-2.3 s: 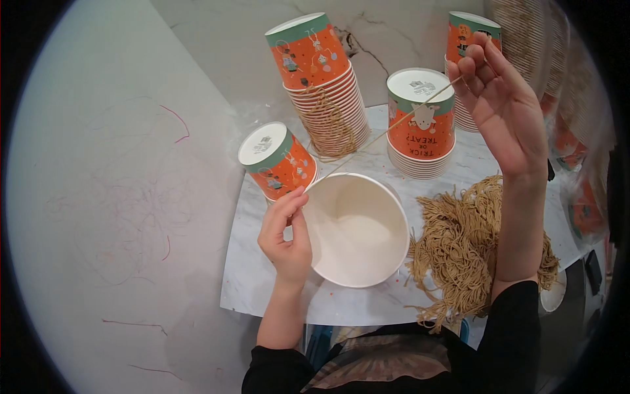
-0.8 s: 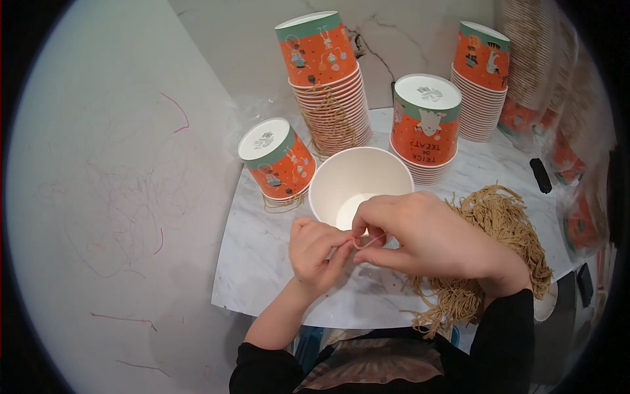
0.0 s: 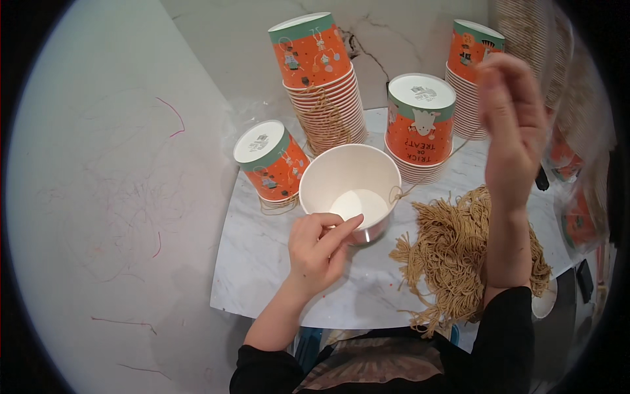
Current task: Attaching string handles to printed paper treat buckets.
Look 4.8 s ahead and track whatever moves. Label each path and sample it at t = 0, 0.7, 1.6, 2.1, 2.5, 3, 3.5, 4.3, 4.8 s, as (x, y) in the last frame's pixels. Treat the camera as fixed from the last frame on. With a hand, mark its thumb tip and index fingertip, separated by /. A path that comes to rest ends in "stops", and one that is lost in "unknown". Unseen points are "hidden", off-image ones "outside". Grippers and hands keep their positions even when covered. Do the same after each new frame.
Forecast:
orange printed paper treat bucket: (350, 194) (353, 214) (347, 208) (331, 194) (333, 188) (332, 189) (335, 189) stops
tan twine string: (433, 165) (403, 227) (385, 255) (326, 250) (365, 249) (363, 246) (364, 244) (354, 247) (355, 248)
left hand: (340, 236)/(353, 223) (305, 209)/(291, 186) (302, 213)/(300, 201) (289, 199)/(306, 195) (296, 202)/(313, 197) (299, 202)/(315, 200) (311, 206)/(325, 196) (322, 210)/(330, 197) (325, 212)/(330, 205)
right hand: (490, 81)/(480, 69) (403, 145)/(404, 140) (372, 182)/(371, 175) (346, 237)/(342, 225) (344, 223)/(340, 212) (344, 227)/(339, 214) (349, 222)/(346, 210) (351, 202)/(352, 192) (354, 208)/(355, 197)

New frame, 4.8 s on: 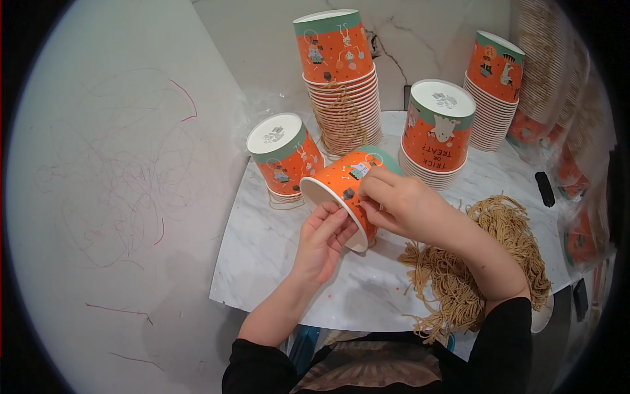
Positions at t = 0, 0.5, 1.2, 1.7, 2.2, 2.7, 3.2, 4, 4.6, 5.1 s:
orange printed paper treat bucket: (350, 192) (351, 192) (340, 203) (357, 219) (363, 229) (369, 283) (360, 296) (387, 273) (399, 261) (404, 269)
tan twine string: (367, 249) (367, 249) (361, 208) (346, 223) (349, 221) (355, 221) (357, 227) (361, 201) (351, 188) (355, 201)
left hand: (338, 210)/(343, 204) (340, 213)/(349, 200) (328, 211)/(337, 198) (333, 223)/(338, 223) (349, 233)/(345, 228) (348, 231)/(346, 217) (355, 232)/(359, 225) (350, 219)/(349, 214) (353, 217)/(353, 213) (354, 220)/(355, 215)
right hand: (369, 209)/(371, 198) (366, 213)/(372, 199) (368, 209)/(366, 201) (365, 232)/(358, 216) (372, 225)/(365, 216) (367, 224)/(360, 216) (366, 231)/(363, 225) (388, 218)/(380, 200) (381, 204)/(370, 195) (373, 207)/(371, 197)

